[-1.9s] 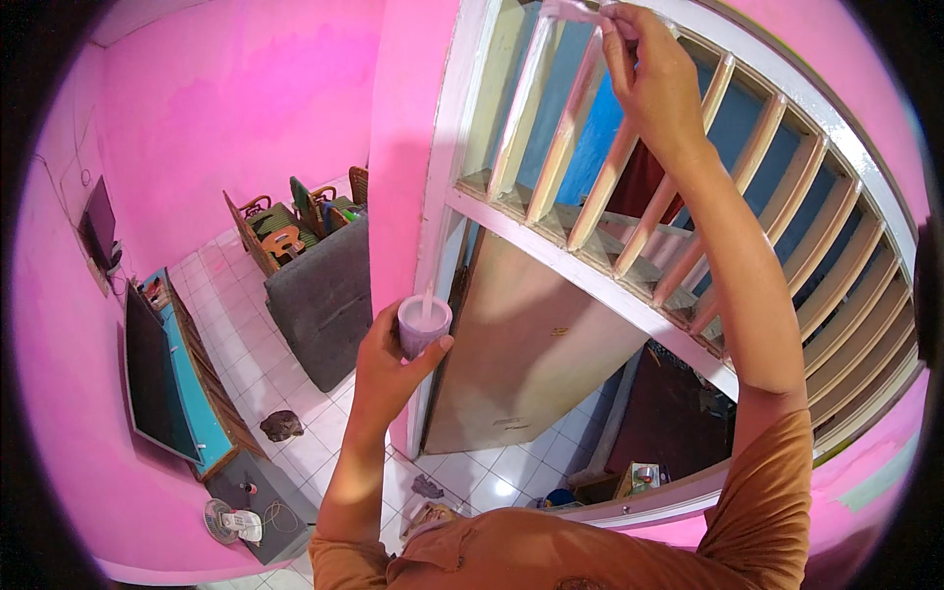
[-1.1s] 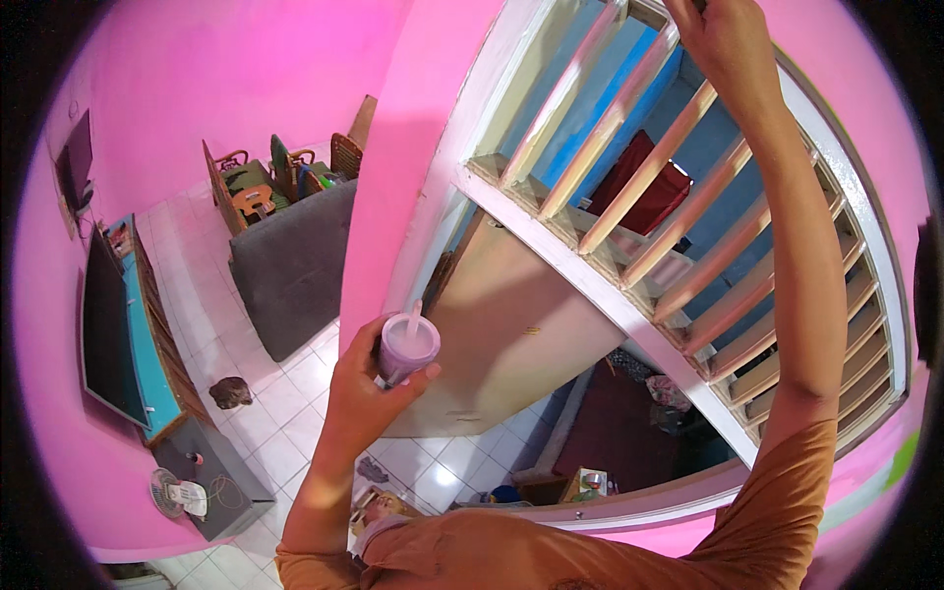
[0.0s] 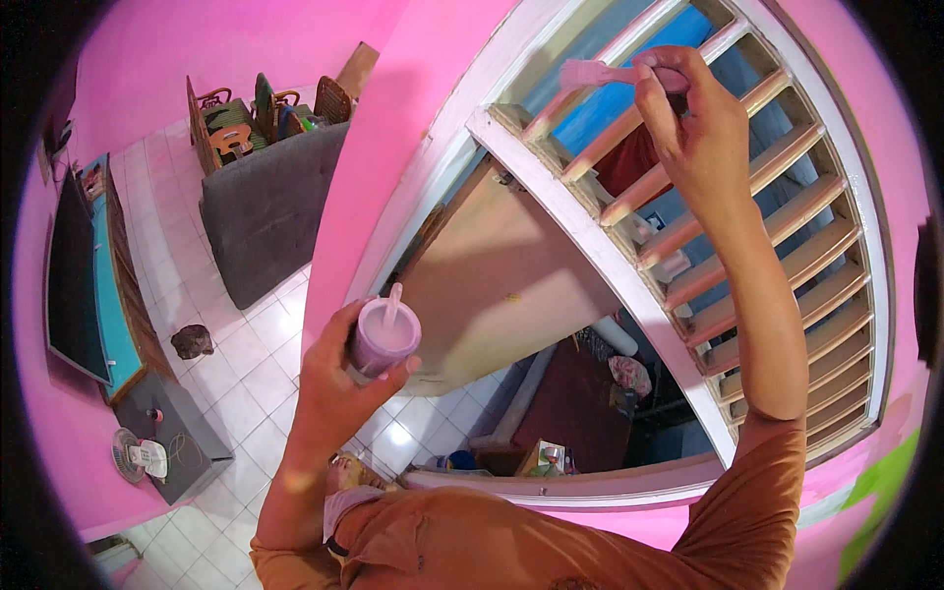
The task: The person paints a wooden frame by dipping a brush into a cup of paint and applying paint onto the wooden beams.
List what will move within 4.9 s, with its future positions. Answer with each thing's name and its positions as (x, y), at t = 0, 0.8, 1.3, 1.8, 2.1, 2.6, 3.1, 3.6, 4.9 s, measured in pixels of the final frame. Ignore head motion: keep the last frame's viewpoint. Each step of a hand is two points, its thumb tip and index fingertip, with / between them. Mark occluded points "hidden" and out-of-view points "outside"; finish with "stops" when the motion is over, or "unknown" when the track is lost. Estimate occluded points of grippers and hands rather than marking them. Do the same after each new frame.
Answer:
small plastic cup of pink paint with stir stick: (385, 336) (381, 348) (383, 352) (386, 356) (383, 355) (391, 355) (391, 355) hidden (392, 346)
paint-covered brush: (619, 75) (642, 84) (581, 113) (566, 133) (567, 131) (654, 49) (620, 11) (618, 24) hidden
right hand: (625, 85)/(636, 67) (651, 101)/(660, 82) (597, 128)/(603, 105) (581, 151)/(586, 126) (584, 147)/(592, 123) (674, 46)/(682, 30) outside outside outside

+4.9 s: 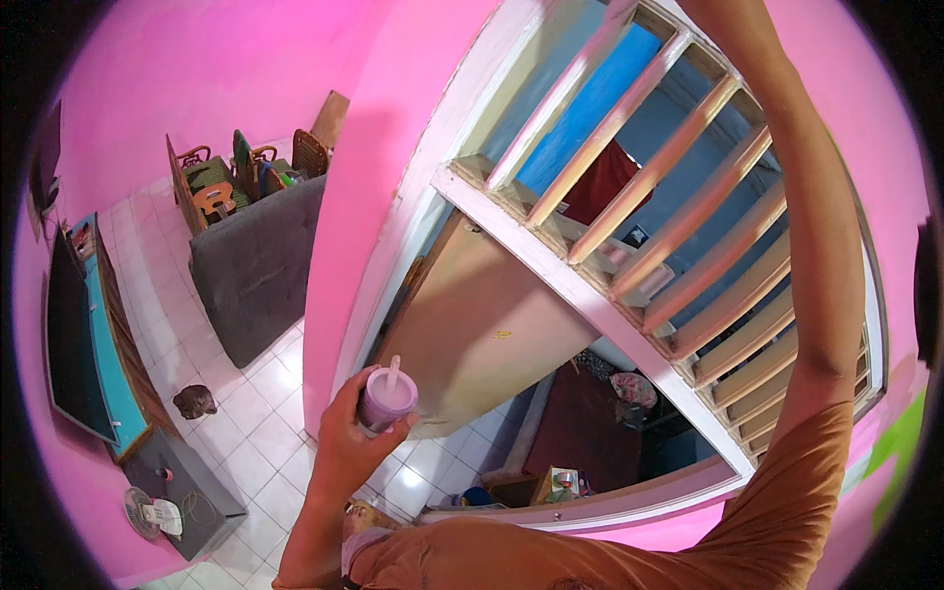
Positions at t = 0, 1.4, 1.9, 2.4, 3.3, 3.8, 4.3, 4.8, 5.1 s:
small plastic cup of pink paint with stir stick: (388, 400) (387, 404) (393, 407) (390, 415) (403, 415) (405, 422) (403, 423) (395, 427) (396, 426)
paint-covered brush: hidden hidden hidden hidden (623, 157) (612, 123) (634, 124) (624, 122) (583, 151)
left hand: (413, 421)/(378, 371) (415, 425)/(380, 376) (416, 429)/(383, 379) (415, 435)/(380, 384) (429, 434)/(392, 383) (428, 443)/(394, 392) (429, 443)/(394, 393) (423, 444)/(386, 397) (421, 443)/(385, 395)
right hand: outside outside outside outside (651, 183)/(642, 163) (625, 154)/(622, 133) (645, 144)/(643, 132) (644, 135)/(639, 125) (600, 153)/(599, 152)

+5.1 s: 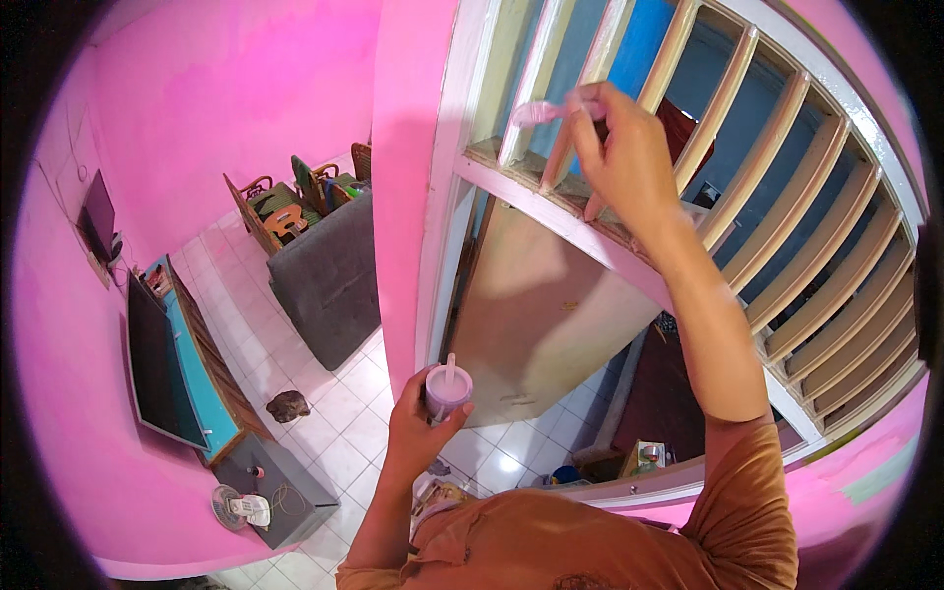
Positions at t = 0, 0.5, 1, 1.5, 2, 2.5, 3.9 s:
paint-covered brush: (561, 112) outside outside (531, 19) (500, 148) (558, 130) (544, 168)
right hand: (575, 110)/(580, 110) outside outside outside (501, 147)/(517, 132) (582, 133)/(584, 117) (562, 163)/(568, 155)

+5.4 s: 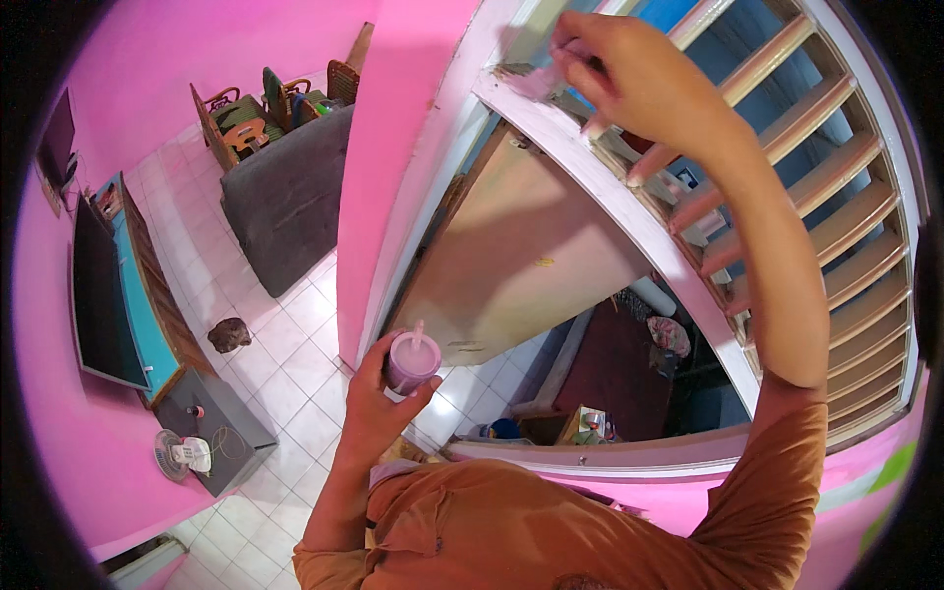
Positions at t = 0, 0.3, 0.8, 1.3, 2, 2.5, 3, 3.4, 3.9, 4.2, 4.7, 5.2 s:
small plastic cup of pink paint with stir stick: (413, 363) (409, 362) (403, 363) (401, 360) (409, 359) (422, 358) (432, 366) (437, 369) (450, 368) (454, 371) (453, 371) (464, 370)
paint-covered brush: (552, 71) (519, 43) (529, 57) (513, 40) (552, 66) (615, 116) (669, 170) (682, 176) (695, 193) (694, 188) (721, 237) (737, 234)
left hand: (433, 383)/(401, 333) (431, 384)/(398, 331) (426, 384)/(392, 333) (425, 382)/(392, 331) (431, 379)/(399, 329) (444, 379)/(412, 327) (454, 387)/(424, 332) (460, 391)/(429, 339) (472, 390)/(444, 339) (476, 393)/(449, 340) (476, 394)/(445, 341) (486, 396)/(458, 339)
right hand: (572, 59)/(586, 59) (550, 33)/(563, 33) (543, 34)/(557, 31) (531, 31)/(548, 32) (559, 54)/(580, 56) (633, 113)/(639, 100) (679, 161)/(683, 152) (696, 178)/(690, 170) (712, 203)/(713, 175) (712, 201)/(711, 178) (734, 239)/(734, 213) (750, 251)/(750, 225)

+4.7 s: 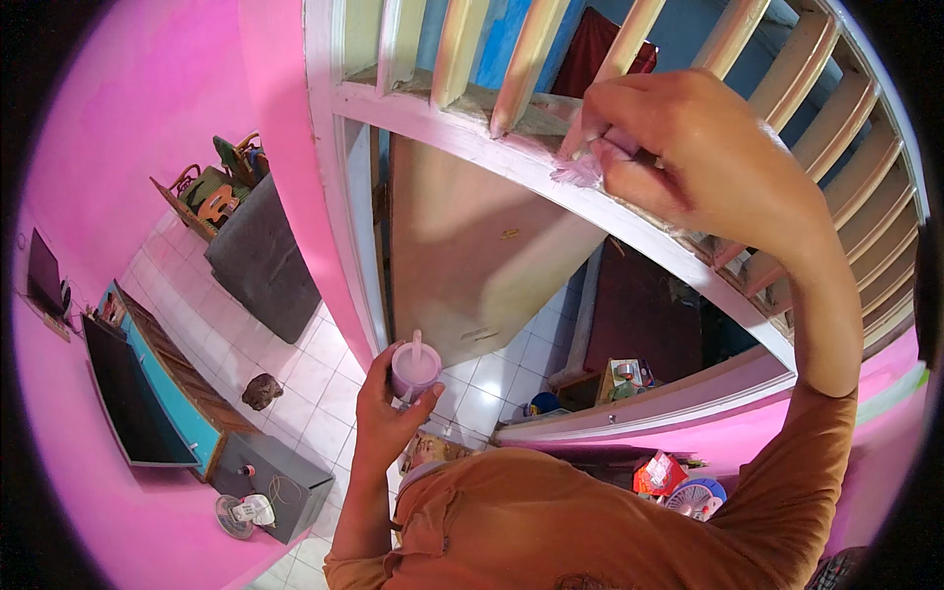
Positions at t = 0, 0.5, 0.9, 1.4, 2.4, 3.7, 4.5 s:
small plastic cup of pink paint with stir stick: (415, 372) (424, 368) (425, 366) (449, 353) (474, 349) (489, 185) (488, 121)
paint-covered brush: (594, 158) (612, 146) (681, 197) (621, 261) (542, 327) (621, 148) (620, 87)
left hand: (440, 388)/(402, 345) (449, 388)/(412, 340) (451, 384)/(415, 339) (476, 374)/(437, 322) (494, 377)/(461, 317) (525, 207)/(478, 151) (522, 140)/(472, 102)
right hand: (611, 153)/(603, 123) (637, 160)/(629, 128) (734, 201)/(726, 184) (694, 268)/(674, 255) (569, 311)/(560, 303) (675, 135)/(653, 133) (682, 85)/(659, 83)

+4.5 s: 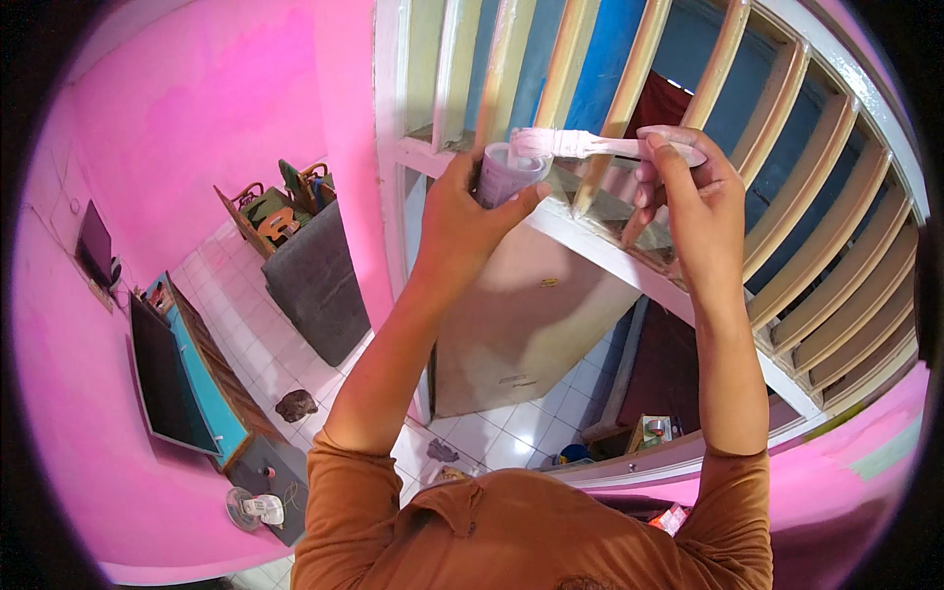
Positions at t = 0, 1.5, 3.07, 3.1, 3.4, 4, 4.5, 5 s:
small plastic cup of pink paint with stir stick: (512, 176) (429, 267) (433, 351) (433, 350) (436, 354) (435, 356) stops
paint-covered brush: (605, 146) (512, 136) (514, 3) outside (516, 27) (535, 3) (522, 3) (511, 16)
left hand: (537, 191)/(501, 159) (455, 281)/(418, 244) (455, 371)/(420, 324) (455, 372)/(420, 324) (456, 373)/(424, 329) (461, 373)/(427, 334) stops
right hand: (652, 138)/(639, 139) (538, 143)/(538, 127) outside outside (528, 6)/outside (579, 10)/outside (593, 17)/outside (573, 31)/(535, 8)

